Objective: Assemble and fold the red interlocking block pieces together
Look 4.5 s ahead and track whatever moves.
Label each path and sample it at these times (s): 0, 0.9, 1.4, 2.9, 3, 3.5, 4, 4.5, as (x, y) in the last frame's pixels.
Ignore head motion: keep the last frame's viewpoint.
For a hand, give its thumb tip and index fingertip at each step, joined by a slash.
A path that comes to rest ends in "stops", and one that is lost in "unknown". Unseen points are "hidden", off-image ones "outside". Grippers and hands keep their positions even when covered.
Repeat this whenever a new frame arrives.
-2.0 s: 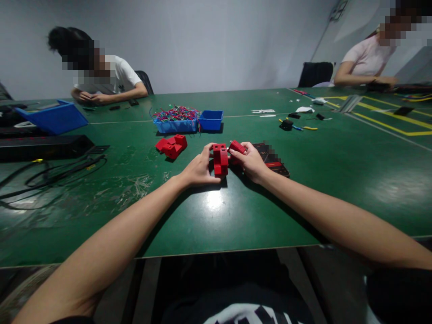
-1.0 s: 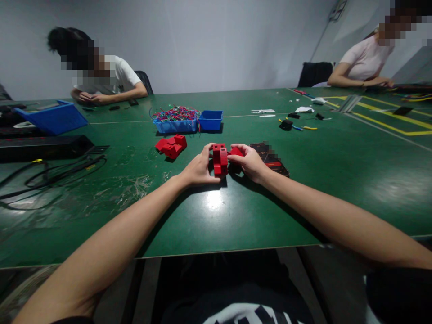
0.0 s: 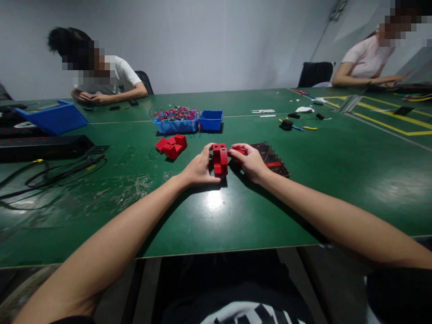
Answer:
right hand: (228, 151)/(233, 147) (232, 160)/(234, 150) (232, 160)/(236, 151) (228, 150)/(235, 152) (228, 149)/(233, 151) (232, 159)/(230, 151) (236, 154)/(235, 149) (227, 156)/(237, 144)

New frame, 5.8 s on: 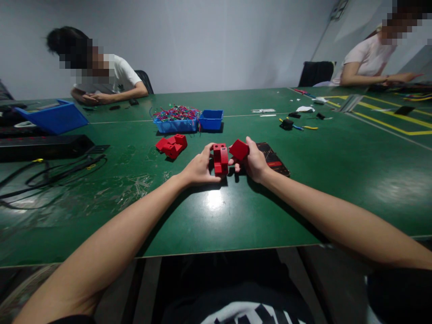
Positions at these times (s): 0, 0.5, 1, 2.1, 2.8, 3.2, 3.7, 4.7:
red curved block piece: (239, 150) (238, 157) (235, 151) hidden (218, 158) (219, 160) (220, 161) (217, 158)
right hand: (246, 133)/(231, 150) (232, 141)/(235, 144) (226, 154)/(232, 145) unknown

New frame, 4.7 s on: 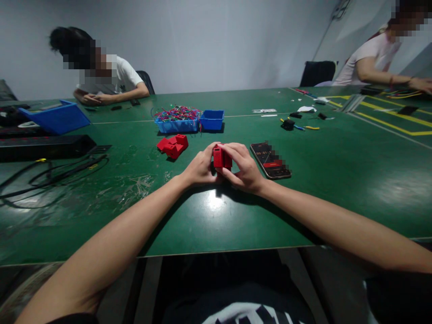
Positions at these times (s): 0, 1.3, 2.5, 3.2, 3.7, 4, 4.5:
left hand: (222, 177)/(223, 144) (224, 180)/(223, 145) (221, 156)/(221, 146) (224, 159)/(222, 147) (224, 160)/(221, 145) (224, 161)/(221, 145) (228, 160)/(223, 145)

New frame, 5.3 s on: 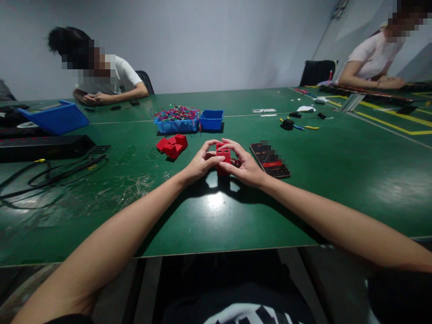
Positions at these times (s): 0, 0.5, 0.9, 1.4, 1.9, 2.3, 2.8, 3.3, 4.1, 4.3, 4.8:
red plastic block base with curved insert: (226, 157) (226, 159) (226, 159) (225, 158) (225, 159) (224, 164) (224, 159) (224, 157) (229, 154) (228, 153) (237, 142)
red curved block piece: (221, 157) (220, 159) (221, 160) (219, 158) (220, 158) (219, 165) (220, 158) (219, 157) (226, 154) (225, 151) (233, 141)
left hand: (224, 158)/(221, 144) (226, 154)/(220, 147) (226, 155)/(220, 147) (226, 156)/(219, 146) (229, 159)/(220, 147) (225, 154)/(220, 147) (229, 164)/(221, 146) (233, 171)/(222, 145) (226, 176)/(226, 164) stops
right hand: (221, 166)/(219, 152) (219, 164)/(218, 151) (220, 165)/(218, 152) (219, 168)/(218, 154) (220, 172)/(219, 153) (216, 181)/(216, 146) (218, 178)/(220, 148) (220, 176)/(221, 148) (223, 162)/(221, 155) (223, 163)/(221, 163) (235, 159)/(230, 151)

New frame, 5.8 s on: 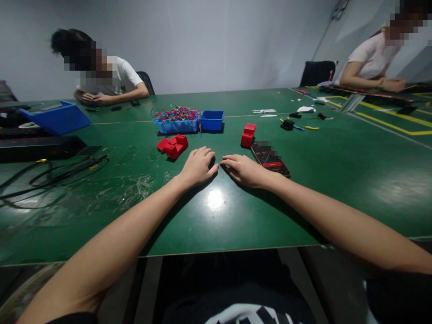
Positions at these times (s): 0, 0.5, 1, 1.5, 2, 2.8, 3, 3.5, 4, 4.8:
red U-shaped block with holes: (177, 148) (180, 143) (206, 148) (221, 158) (228, 157) (227, 160) stops
left hand: (217, 166)/(215, 155) (189, 154)/(181, 147) (215, 165)/(217, 154) (226, 171)/(222, 159) (225, 172)/(227, 163) (223, 159)/(224, 163) stops
right hand: (227, 170)/(219, 165) (227, 170)/(219, 165) (227, 170)/(220, 164) (229, 168)/(223, 164) (229, 155)/(227, 161) (227, 157)/(223, 157) (227, 156)/(222, 157) (227, 156)/(225, 159) (227, 156)/(223, 158) (227, 156)/(222, 157)

